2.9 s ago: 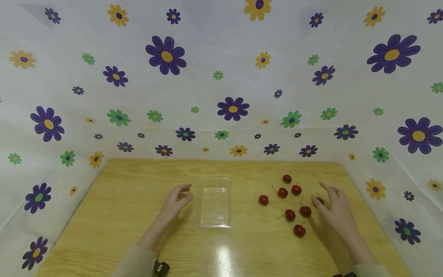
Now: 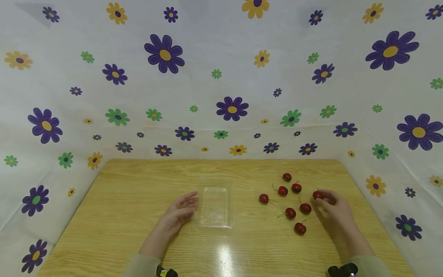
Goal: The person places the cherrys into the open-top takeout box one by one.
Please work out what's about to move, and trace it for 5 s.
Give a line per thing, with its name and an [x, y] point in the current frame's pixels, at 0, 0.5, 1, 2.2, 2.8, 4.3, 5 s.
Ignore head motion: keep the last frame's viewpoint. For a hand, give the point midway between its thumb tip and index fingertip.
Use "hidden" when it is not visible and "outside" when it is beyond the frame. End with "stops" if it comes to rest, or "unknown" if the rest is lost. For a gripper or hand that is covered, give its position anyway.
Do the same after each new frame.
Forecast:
dark red cherry: [318, 195] [305, 190] [286, 188] [248, 189] [231, 192] [213, 211] [210, 217]
right hand: [315, 192] [303, 187] [285, 186] [248, 187] [231, 191] [214, 209] [214, 209]

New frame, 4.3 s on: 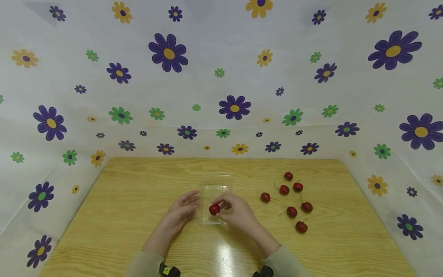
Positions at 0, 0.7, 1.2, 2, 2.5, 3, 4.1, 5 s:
right hand: [216, 207] [216, 207] [217, 204] [238, 193] [253, 190] [267, 189] [297, 192] [311, 200]

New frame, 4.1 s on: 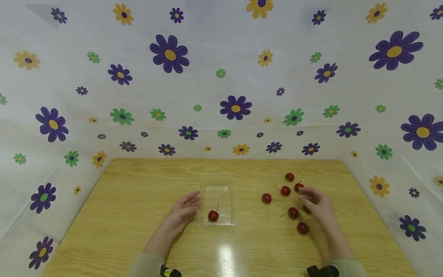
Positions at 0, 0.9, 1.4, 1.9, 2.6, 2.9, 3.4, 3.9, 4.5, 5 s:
dark red cherry: [307, 209] [307, 209] [308, 207] [308, 207] [309, 205] [310, 204] [307, 200] [297, 195] [281, 192] [267, 189]
right hand: [298, 191] [312, 200] [310, 202] [306, 204] [308, 202] [308, 201] [306, 197] [297, 192] [281, 189] [267, 186]

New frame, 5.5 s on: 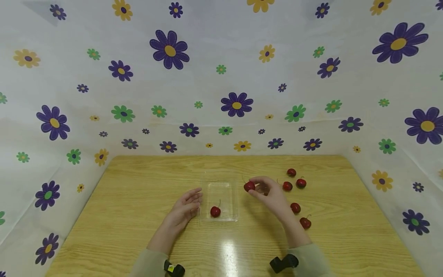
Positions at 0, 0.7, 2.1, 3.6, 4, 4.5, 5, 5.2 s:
dark red cherry: [249, 187] [228, 194] [219, 204] [210, 191] stops
right hand: [250, 184] [229, 192] [220, 203] [235, 193] [243, 192] [254, 189] [268, 187] [274, 186]

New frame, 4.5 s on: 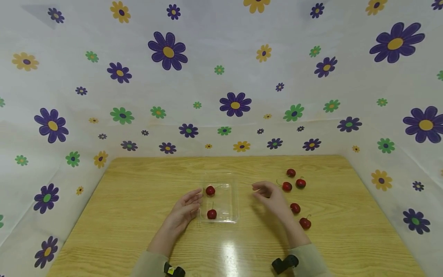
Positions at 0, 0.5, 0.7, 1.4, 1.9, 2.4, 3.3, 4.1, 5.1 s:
right hand: [254, 188] [268, 186] [273, 185] [286, 183] [294, 181] [302, 183] [303, 180] [298, 180] [299, 182]

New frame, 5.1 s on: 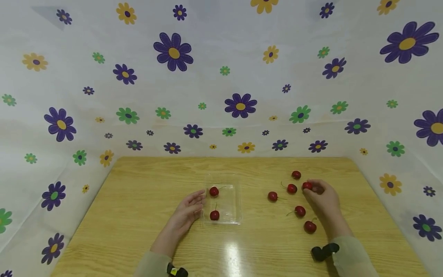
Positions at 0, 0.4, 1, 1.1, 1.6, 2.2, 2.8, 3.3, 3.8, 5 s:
dark red cherry: [307, 187] [307, 186] [296, 184] [293, 184] [279, 182] [260, 184] [243, 190] [232, 196] [226, 201] [231, 211]
right hand: [304, 184] [303, 183] [294, 181] [291, 180] [277, 180] [259, 183] [242, 188] [231, 194] [226, 199] [224, 206]

